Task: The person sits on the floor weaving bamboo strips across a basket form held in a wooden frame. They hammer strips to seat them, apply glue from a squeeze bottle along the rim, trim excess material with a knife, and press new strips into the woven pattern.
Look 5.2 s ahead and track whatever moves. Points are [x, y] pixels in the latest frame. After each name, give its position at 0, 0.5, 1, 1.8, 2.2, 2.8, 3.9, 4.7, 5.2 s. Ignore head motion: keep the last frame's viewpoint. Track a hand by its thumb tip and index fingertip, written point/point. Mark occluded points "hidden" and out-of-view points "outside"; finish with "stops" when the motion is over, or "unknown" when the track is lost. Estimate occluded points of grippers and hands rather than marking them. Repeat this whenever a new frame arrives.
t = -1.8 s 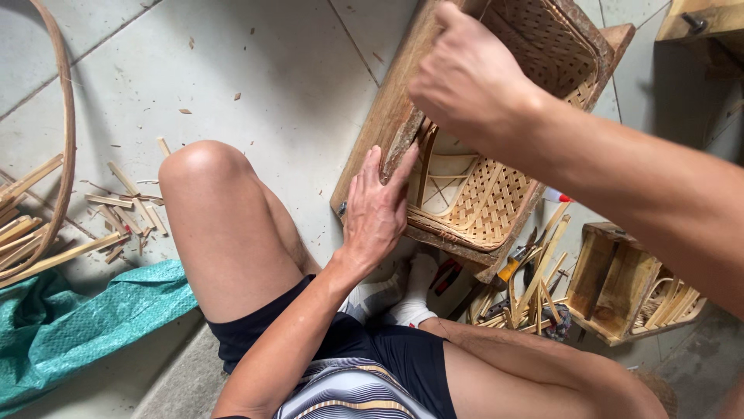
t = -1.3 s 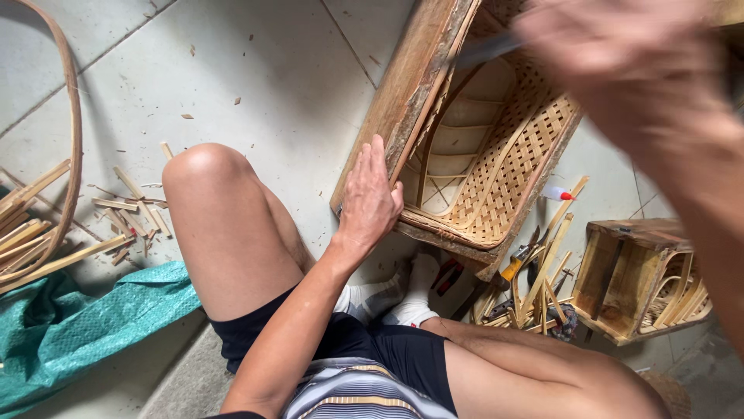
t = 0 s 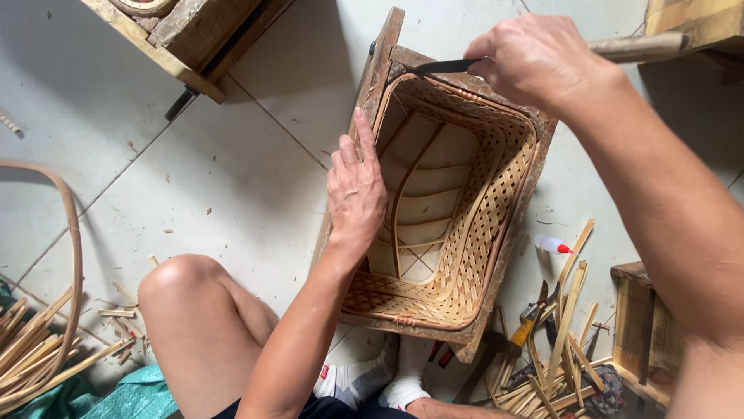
woven basket in wooden frame: [439, 196] [437, 195] [437, 196] [429, 194] [430, 189] [426, 203] [422, 208] [420, 196] [418, 203]
knife with wooden handle: [511, 61] [507, 44] [487, 46] [439, 37] [410, 31] [612, 158] [608, 149] [570, 223] [610, 303]
left hand: [355, 168]/[353, 106] [355, 173]/[347, 119] [356, 171]/[348, 117] [367, 170]/[350, 118] [368, 166]/[354, 117] [366, 165]/[335, 124] [492, 77]/[494, 64] [519, 259]/[474, 204] [505, 256]/[477, 205]
right hand: [480, 67]/[470, 62] [483, 55]/[485, 61] [480, 47]/[484, 53] [437, 28]/[462, 34] outside [594, 151]/[589, 146] [595, 150]/[595, 140] [550, 185]/[545, 197] [603, 266]/[591, 267]

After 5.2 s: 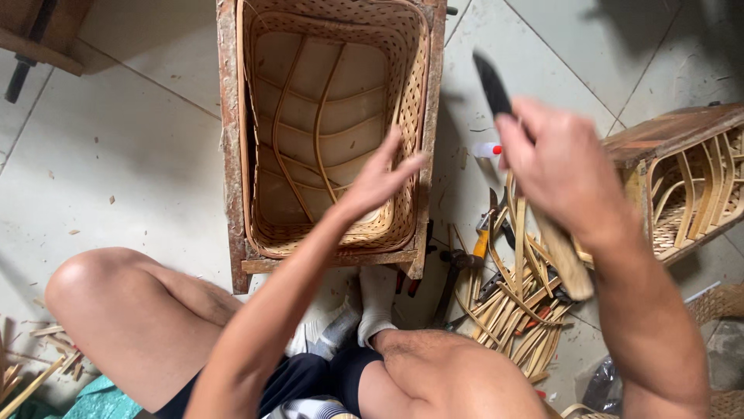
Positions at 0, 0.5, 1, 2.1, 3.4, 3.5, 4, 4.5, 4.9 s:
woven basket in wooden frame: [331, 128] [331, 139] [341, 120] [317, 113] stops
knife with wooden handle: [523, 163] [451, 266] [477, 246] hidden hidden hidden hidden hidden hidden
long bamboo strip: hidden hidden hidden hidden outside outside [226, 230] [258, 278] outside
left hand: [429, 157]/[397, 117] [357, 257]/[360, 240] [362, 261]/[369, 225] [4, 325]/outside outside [47, 297]/outside [170, 337]/[166, 310] outside [63, 284]/[72, 238]
right hand: [507, 126]/[500, 135] [439, 253]/[435, 251] [471, 264]/[470, 247] unknown

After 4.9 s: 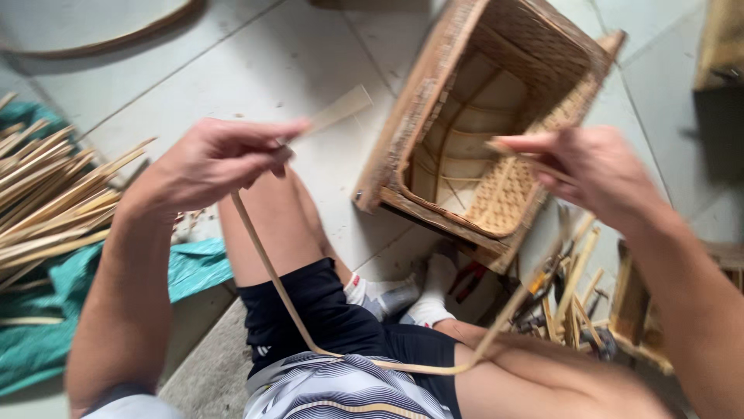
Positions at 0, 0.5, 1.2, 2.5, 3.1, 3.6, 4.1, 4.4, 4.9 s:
woven basket in wooden frame: [488, 122] [488, 122] [474, 143] [450, 165] [446, 166] [452, 159] [462, 154] [455, 154] [463, 156]
long bamboo strip: [389, 365] [407, 328] [433, 236] [428, 261] [397, 254] [393, 248] [450, 258] [433, 263] [434, 264]
left hand: [278, 155]/[299, 125] [316, 210]/[277, 162] [409, 95]/[438, 44] [405, 253]/[374, 250] [469, 281]/[458, 275] [461, 254]/[471, 255] [524, 68]/[524, 73] [490, 81]/[478, 88] [495, 86]/[502, 85]
right hand: [570, 116]/[523, 135] [590, 241]/[584, 221] [528, 141]/[561, 115] [502, 181]/[525, 157] [503, 179]/[527, 154] [501, 180]/[524, 155] [497, 191]/[527, 162] [489, 192]/[545, 165] [524, 119]/[543, 106]

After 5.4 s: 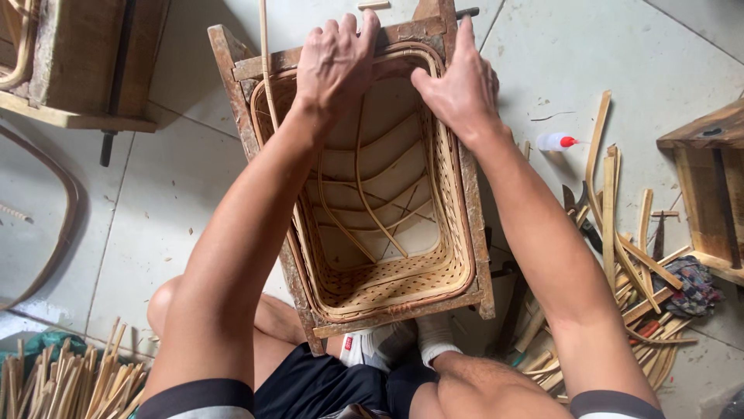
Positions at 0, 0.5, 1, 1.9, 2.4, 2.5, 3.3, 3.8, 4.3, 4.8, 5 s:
woven basket in wooden frame: [360, 180] [367, 176] [386, 174] [382, 167] [383, 167] [382, 167] [379, 167] [384, 164] [382, 167] [383, 167] [377, 170]
long bamboo strip: [398, 303] [398, 300] [392, 293] [403, 287] [400, 290] [400, 289] [398, 290] [392, 290] [417, 279] [403, 288] [401, 292]
left hand: [413, 63]/outside [420, 49]/outside [332, 87]/[302, 57] [275, 141]/[253, 69] [269, 142]/[246, 75] [268, 146]/[247, 77] [279, 85]/[217, 54] [276, 86]/[239, 71] [279, 77]/[274, 103] [279, 89]/[234, 52] [275, 97]/[230, 56]
right hand: [418, 61]/outside [412, 53]/[450, 7] [381, 220]/[375, 207] [337, 151]/[314, 113] [324, 66]/[315, 57] unknown

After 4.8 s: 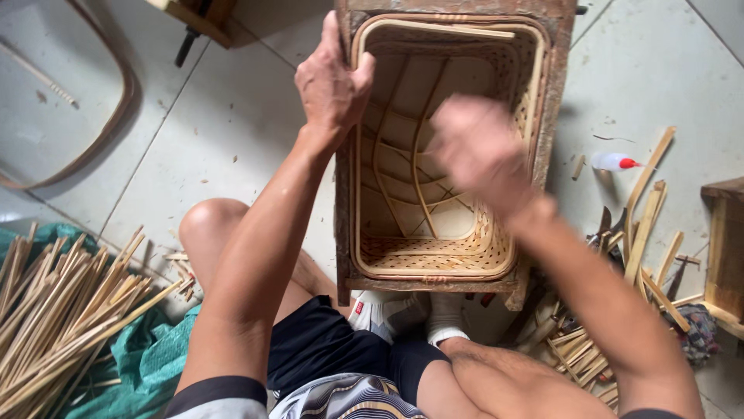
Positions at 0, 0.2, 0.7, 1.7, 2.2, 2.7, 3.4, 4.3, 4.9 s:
woven basket in wooden frame: [444, 151] [438, 153] [432, 154] [418, 154] [428, 160] [392, 149] [399, 152] [404, 157] [433, 150]
knife with wooden handle: [546, 326] [546, 326] [546, 326] [546, 326] [546, 326] [546, 326] [539, 332] [515, 349] hidden
long bamboo strip: [432, 272] [432, 275] [431, 277] [426, 278] [428, 282] [388, 277] [399, 278] [406, 283] [429, 275]
pruning shears with yellow and black handles: [602, 233] [602, 233] [602, 233] [602, 233] [602, 233] [602, 233] [602, 233] [655, 279] [695, 289]
left hand: [368, 48]/outside [361, 55]/[331, 1] [356, 59]/[323, 2] [420, 38]/[428, 30] [418, 39]/[425, 42] [376, 37]/[375, 40] [388, 30]/[392, 34] [393, 32]/[395, 40] [427, 35]/[434, 32]
right hand: [436, 134]/[439, 125] [503, 36]/[511, 22] [503, 29]/[504, 44] [516, 58]/[527, 54] [520, 84]/[566, 52] [607, 322]/[608, 314] [561, 302]/[562, 295] [594, 274]/[611, 269] [661, 282]/[689, 272]

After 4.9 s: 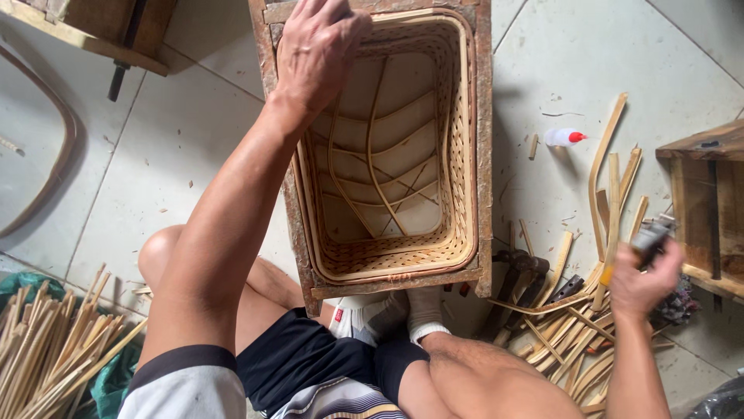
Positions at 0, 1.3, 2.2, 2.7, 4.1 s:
pruning shears with yellow and black handles: [642, 247] [386, 89] [535, 86] [505, 26] [505, 26]
left hand: [353, 32]/[359, 28] [356, 51]/[380, 23] [346, 54]/[385, 19] [390, 54]/[387, 48] [391, 67]/[386, 56]
right hand: [628, 245]/[654, 230] [391, 130]/[397, 113] [511, 97]/[550, 79] [483, 61]/[479, 67] [391, 44]/[389, 44]

